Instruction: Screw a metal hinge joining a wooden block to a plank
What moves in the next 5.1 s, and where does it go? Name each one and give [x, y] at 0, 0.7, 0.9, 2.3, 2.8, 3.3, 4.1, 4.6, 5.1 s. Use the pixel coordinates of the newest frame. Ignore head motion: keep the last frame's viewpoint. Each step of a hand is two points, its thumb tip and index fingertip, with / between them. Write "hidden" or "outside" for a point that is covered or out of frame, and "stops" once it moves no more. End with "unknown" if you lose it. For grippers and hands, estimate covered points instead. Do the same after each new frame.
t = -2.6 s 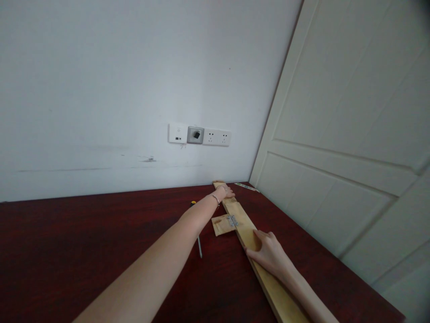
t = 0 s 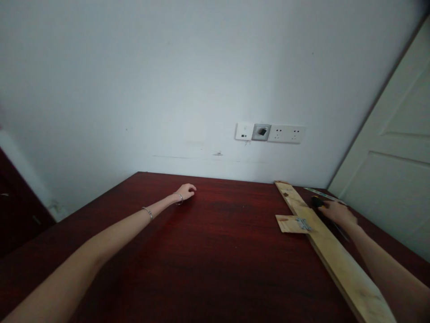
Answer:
left hand: [192, 193]/[196, 191] [196, 191]/[197, 188] [197, 190]/[198, 187] [205, 194]/[202, 188] [205, 193]/[202, 188] [205, 193]/[202, 188] [204, 193]/[202, 187] [248, 183]/[252, 180] [293, 202]/[305, 204]
right hand: [320, 206]/[322, 203] [315, 207]/[320, 203] [316, 207]/[325, 202] [240, 200]/[241, 197] unknown

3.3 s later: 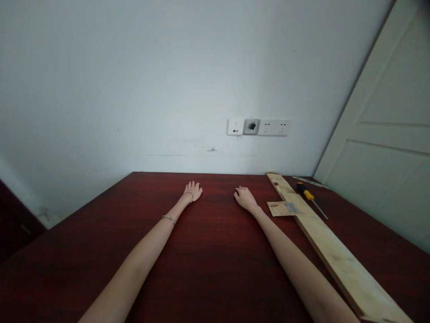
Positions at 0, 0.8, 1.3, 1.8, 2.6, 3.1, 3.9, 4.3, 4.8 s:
wooden plank with hinged block: [304, 212] [304, 212] [304, 212] [305, 214] [285, 208] [236, 220] [229, 223] stops
left hand: [201, 188]/[198, 183] [201, 188]/[197, 183] [241, 176]/[245, 173] [282, 190]/[293, 191] unknown

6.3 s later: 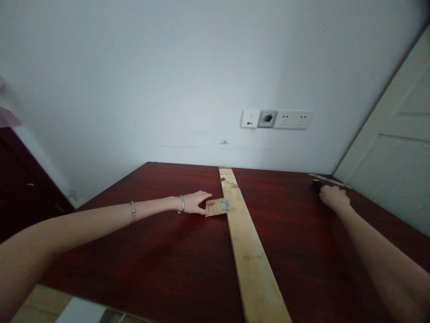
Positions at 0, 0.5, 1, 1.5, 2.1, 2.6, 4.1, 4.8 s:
yellow and black screwdriver: [325, 191] [325, 190] [302, 178] [256, 187] [256, 185] [261, 173] [240, 169] [239, 170]
left hand: [209, 215]/[212, 196] [215, 220]/[216, 198] [224, 185]/[222, 182] [227, 178]/[229, 180] [233, 176]/[237, 180] [232, 178]/[233, 178] [224, 220]/[223, 202] [224, 220]/[223, 202]
right hand: [320, 193]/[323, 192] [320, 194]/[323, 192] [298, 174]/[300, 175] [256, 183]/[254, 184] [254, 180]/[254, 181] [262, 168]/[261, 171] [238, 170]/[239, 167] [238, 171]/[238, 168]

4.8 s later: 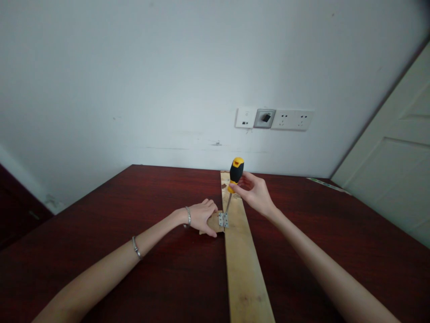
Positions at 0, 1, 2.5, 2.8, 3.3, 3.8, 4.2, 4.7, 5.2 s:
right hand: [231, 185]/[232, 180] [232, 184]/[237, 157] [230, 179]/[227, 160] [229, 179]/[226, 162] [230, 176]/[229, 157] [232, 179]/[227, 158] [231, 178]/[227, 158] [228, 181]/[226, 161] [229, 178]/[227, 163]

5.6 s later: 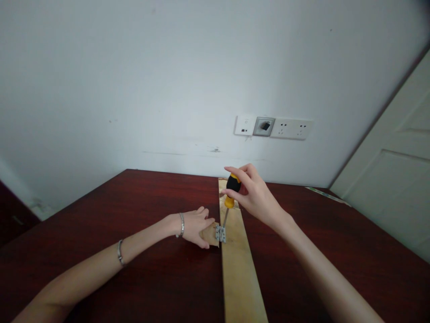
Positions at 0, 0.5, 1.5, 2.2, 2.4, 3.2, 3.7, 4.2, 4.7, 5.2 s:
left hand: [208, 252]/[214, 223] [208, 252]/[214, 222] [209, 252]/[213, 221] [209, 251]/[212, 224] [209, 252]/[211, 224] [209, 252]/[211, 225] [208, 253]/[211, 227] [205, 253]/[215, 234] [202, 251]/[210, 241] [205, 252]/[214, 230]

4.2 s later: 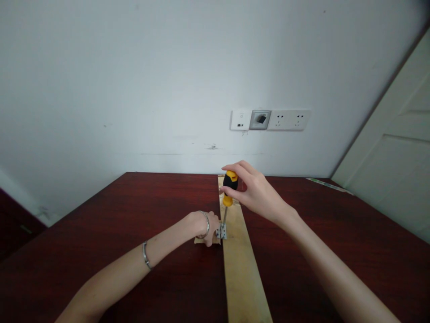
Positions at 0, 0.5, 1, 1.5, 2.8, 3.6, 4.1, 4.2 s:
left hand: [207, 250]/[216, 231] [204, 248]/[212, 238] [207, 250]/[215, 227] [208, 249]/[211, 223] stops
right hand: [224, 188]/[223, 173] [222, 189]/[222, 173] [222, 189]/[221, 173] [228, 187]/[221, 167] [226, 188]/[220, 170] [225, 188]/[218, 171] [224, 187]/[221, 166] [227, 186]/[221, 164]

